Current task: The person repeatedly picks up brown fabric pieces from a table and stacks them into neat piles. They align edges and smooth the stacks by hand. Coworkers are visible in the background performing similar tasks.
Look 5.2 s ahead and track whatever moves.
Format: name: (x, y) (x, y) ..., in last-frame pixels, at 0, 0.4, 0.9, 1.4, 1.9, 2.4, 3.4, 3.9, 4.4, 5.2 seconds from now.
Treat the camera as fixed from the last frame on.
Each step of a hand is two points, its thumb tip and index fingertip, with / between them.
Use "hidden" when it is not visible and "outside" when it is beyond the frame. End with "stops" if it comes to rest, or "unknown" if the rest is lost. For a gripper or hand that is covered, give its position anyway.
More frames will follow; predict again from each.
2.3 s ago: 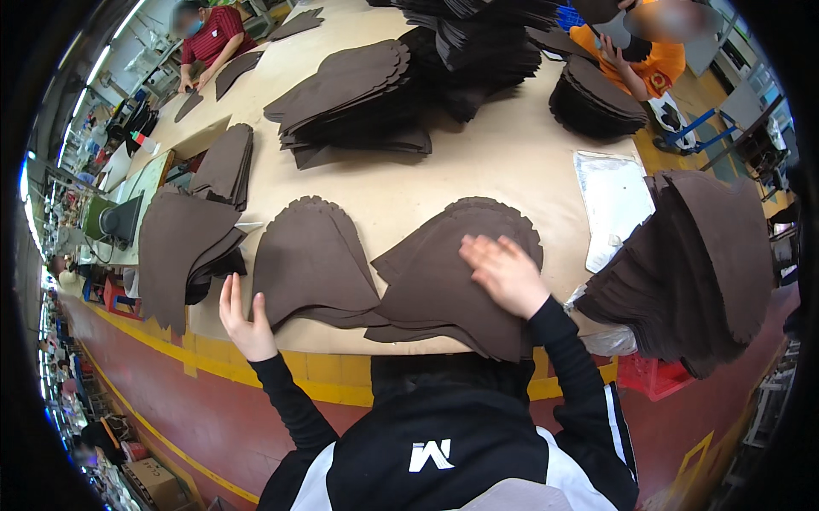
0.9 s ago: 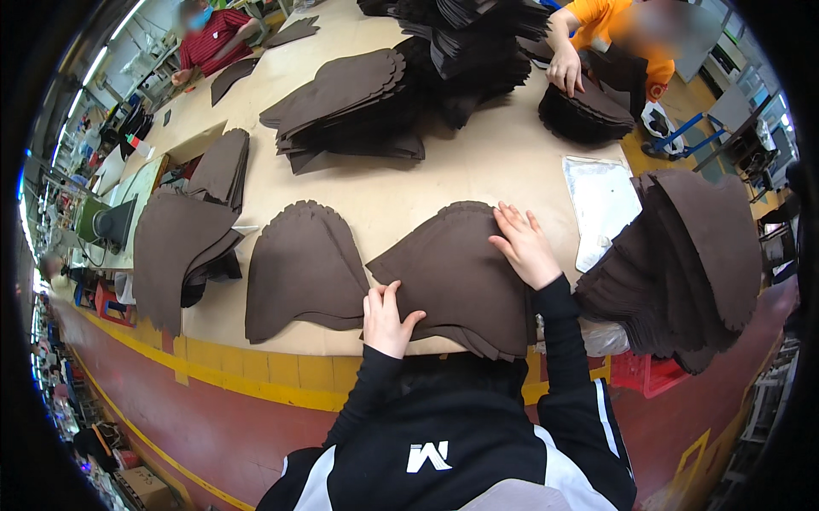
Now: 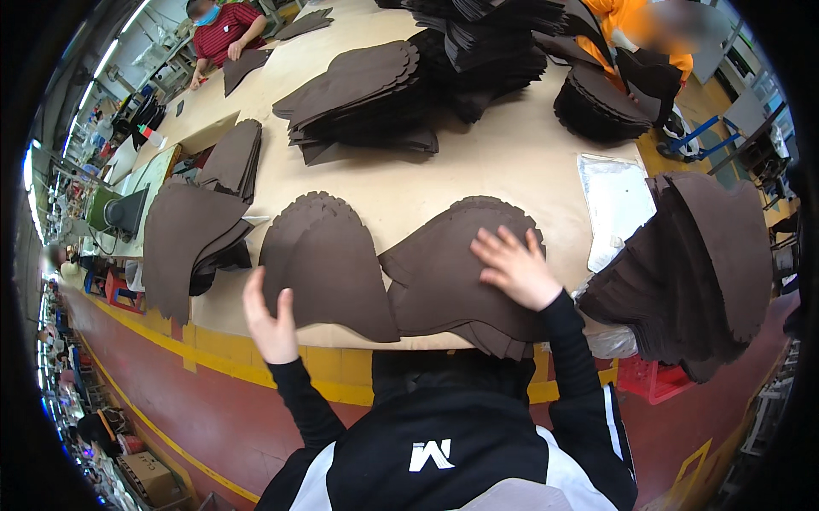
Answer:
brown fabric piece: (326, 275) (312, 266) (312, 266) hidden hidden hidden hidden hidden hidden hidden
brown fabric piece: (461, 272) (469, 270) (398, 267) (316, 260) hidden hidden hidden hidden hidden hidden
brown fabric piece: hidden hidden (494, 262) (465, 266) (340, 255) (315, 259) hidden hidden hidden hidden
brown fabric piece: hidden hidden hidden hidden (479, 259) (473, 265) (316, 260) (316, 260) (316, 260) hidden
brown fabric piece: hidden hidden hidden hidden hidden hidden (481, 262) (480, 261) (478, 264) (316, 260)
left hand: (280, 293)/(259, 270) (428, 310)/(414, 283) (336, 287)/(326, 263) (441, 317)/(419, 281) (293, 286)/(277, 257) (439, 273)/(421, 235) (428, 300)/(422, 292) (433, 301)/(425, 282) (429, 300)/(426, 275) (438, 312)/(418, 279)
right hand: (482, 276)/(476, 244) (499, 303)/(491, 266) (483, 333)/(477, 293) (498, 232)/(498, 197) (466, 342)/(458, 303) (497, 249)/(507, 209) (457, 301)/(457, 271) (473, 310)/(485, 276) (462, 236)/(482, 206) (453, 250)/(467, 217)

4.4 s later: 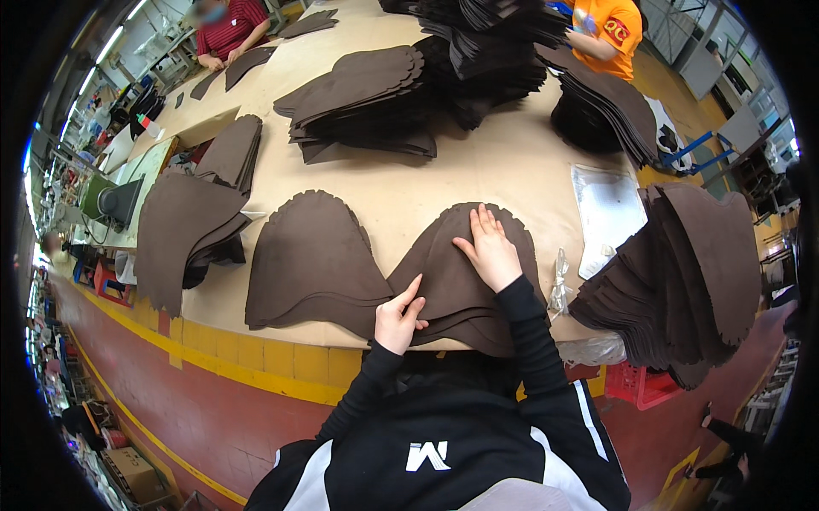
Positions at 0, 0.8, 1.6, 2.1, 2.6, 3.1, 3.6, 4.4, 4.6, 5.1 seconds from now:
brown fabric piece: (471, 268) (312, 258) hidden hidden hidden hidden hidden hidden hidden hidden
brown fabric piece: hidden (463, 272) (312, 260) hidden hidden hidden hidden hidden hidden hidden
brown fabric piece: hidden hidden (476, 270) (320, 255) (311, 256) hidden hidden hidden hidden hidden
brown fabric piece: hidden hidden hidden (476, 267) (468, 264) (317, 254) hidden hidden hidden hidden
brown fabric piece: hidden hidden hidden hidden hidden (479, 274) (310, 251) hidden hidden hidden
brown fabric piece: hidden hidden hidden hidden hidden hidden hidden (469, 268) (452, 271) (325, 260)
left hand: (422, 301)/(420, 277) (431, 314)/(412, 280) (435, 314)/(425, 273) (275, 299)/(259, 266) (434, 310)/(414, 273) (424, 308)/(427, 268) (249, 299)/(229, 274) (420, 291)/(427, 260) (382, 292)/(388, 260) (421, 294)/(395, 260)
right hand: (457, 240)/(477, 211) (447, 253)/(462, 222) (467, 300)/(471, 275) (462, 351)/(458, 314) (475, 302)/(476, 270) (605, 252)/(590, 209) (567, 265)/(558, 235) (472, 236)/(468, 208) (491, 233)/(494, 194) (468, 263)/(460, 234)

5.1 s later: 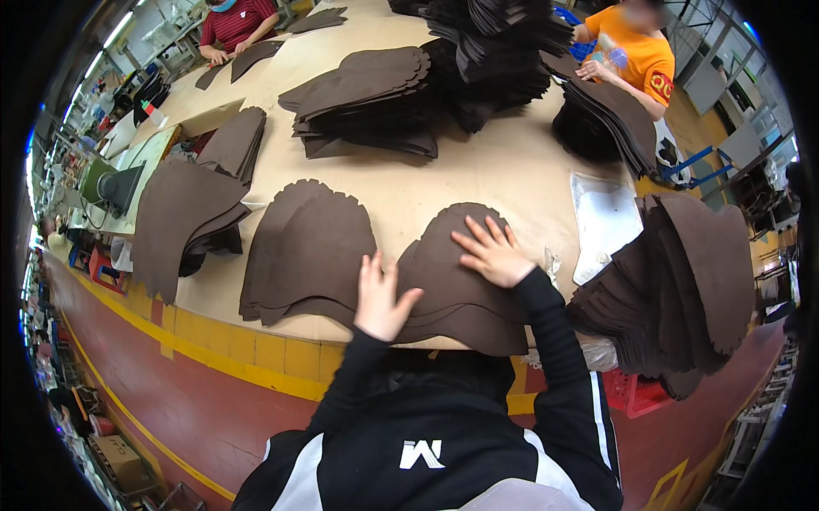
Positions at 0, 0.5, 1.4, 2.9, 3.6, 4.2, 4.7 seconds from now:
brown fabric piece: (463, 264) (469, 263) (319, 254) hidden hidden hidden hidden
brown fabric piece: hidden hidden (446, 271) (312, 240) (312, 240) hidden hidden
brown fabric piece: hidden hidden hidden (455, 287) (424, 289) (322, 254) (322, 254)
brown fabric piece: hidden hidden hidden hidden (504, 303) (481, 302) (482, 299)
left hand: (416, 293)/(391, 258) (447, 307)/(422, 262) (403, 282)/(394, 253) (431, 297)/(414, 257) (366, 264)/(373, 227) (465, 333)/(455, 294) (467, 333)/(459, 294)
right hand: (464, 264)/(457, 235) (481, 309)/(476, 282) (486, 290)/(493, 247) (458, 250)/(457, 217) (524, 311)/(528, 285) (476, 269)/(473, 241) (527, 315)/(534, 290)

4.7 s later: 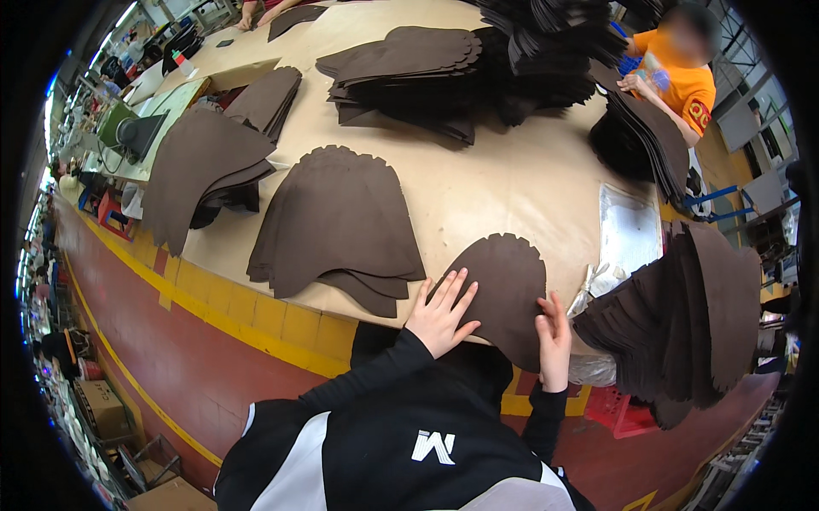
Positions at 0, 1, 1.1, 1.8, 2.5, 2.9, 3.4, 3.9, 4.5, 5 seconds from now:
stack of brown scalloped fabric pieces: (338, 226) (345, 230) (348, 230) (350, 252) (436, 244) (459, 236) (440, 213) (429, 218) (427, 238) (707, 217)
brown fabric piece: (496, 294) (507, 268) (495, 262) (373, 219) hidden hidden hidden hidden hidden hidden
left hand: (476, 325)/(475, 285) (303, 203)/(295, 213) (305, 202)/(297, 214) (322, 216)/(328, 228) (385, 293)/(375, 225) (402, 252)/(387, 184) (367, 220)/(366, 189) (361, 234)/(337, 188) (368, 232)/(365, 207) (319, 157)/(347, 134)
right hand: (539, 318)/(548, 293) (562, 267)/(547, 249) (565, 255)/(548, 236) (433, 225)/(443, 200) (511, 282)/(577, 199) (504, 256)/(530, 202) (479, 246)/(494, 202) (466, 271)/(502, 205) (458, 280)/(479, 233) (707, 309)/(706, 283)

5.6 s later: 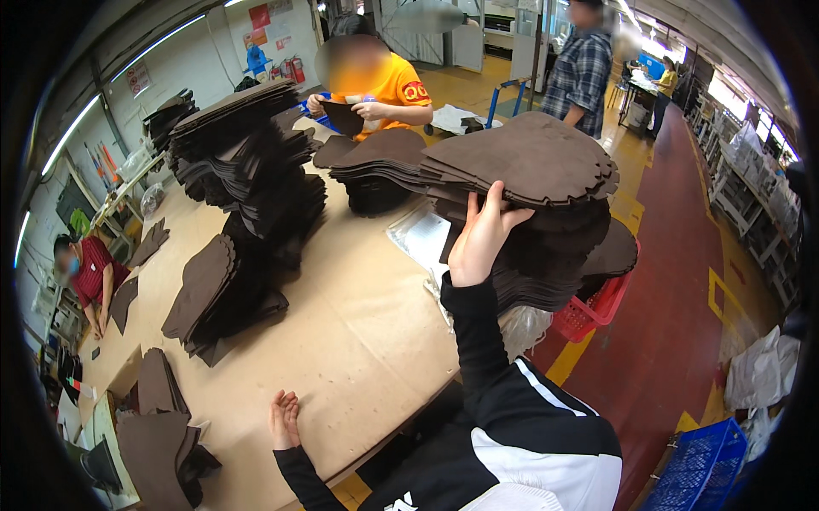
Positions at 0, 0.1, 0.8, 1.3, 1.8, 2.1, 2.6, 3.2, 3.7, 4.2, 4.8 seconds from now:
left hand: (271, 404)/(280, 391) (275, 405)/(279, 392) (282, 407)/(280, 395) (289, 404)/(287, 393) outside outside outside outside (94, 271)/(98, 261) (183, 307)/(182, 312) (205, 305)/(199, 320)
right hand: (499, 183)/(529, 193) (494, 187)/(531, 190) (525, 226)/(518, 226) (440, 279)/(428, 279) (417, 353)/(400, 357) (513, 175)/(503, 168) (559, 86)/(553, 78) (585, 36)/(579, 27) (361, 127)/(346, 115) (308, 347)/(305, 347) (304, 353)/(303, 355)

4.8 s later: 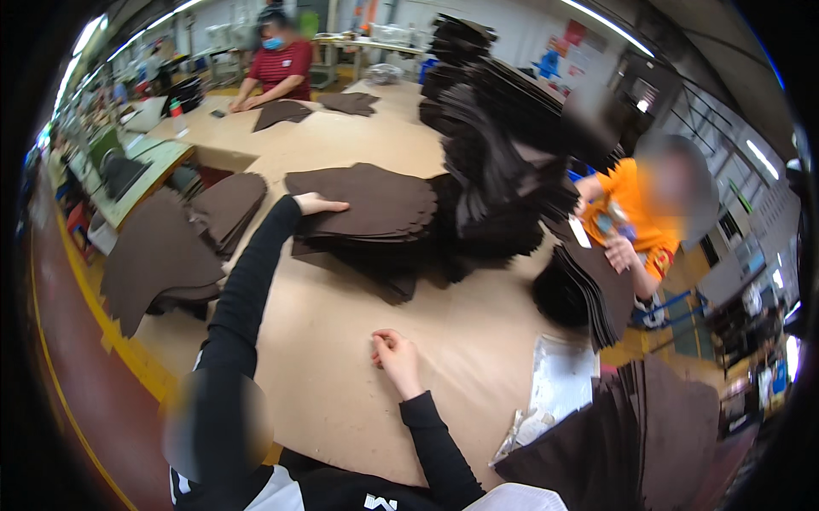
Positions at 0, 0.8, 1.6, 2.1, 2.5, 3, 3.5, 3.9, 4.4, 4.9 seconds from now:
thick stack of brown fabric pieces: (367, 207) (367, 250) (371, 288) (375, 349) (423, 343) (409, 376) (403, 395) stops
brown fabric piece: hidden hidden hidden hidden hidden (412, 376) (406, 394) (407, 391) (399, 392) (278, 332)
left hand: (346, 209)/(325, 206) (334, 267)/(331, 253) (276, 328)/(308, 298) unknown
right hand: (375, 338)/(372, 335) (391, 315)/(400, 302) (386, 358)/(446, 301) (453, 383)/(462, 347) (490, 359)/(478, 339) (463, 383)/(482, 362) (460, 399)/(491, 369) (400, 403)/(384, 380) (404, 421)/(393, 393) (405, 428)/(391, 402)

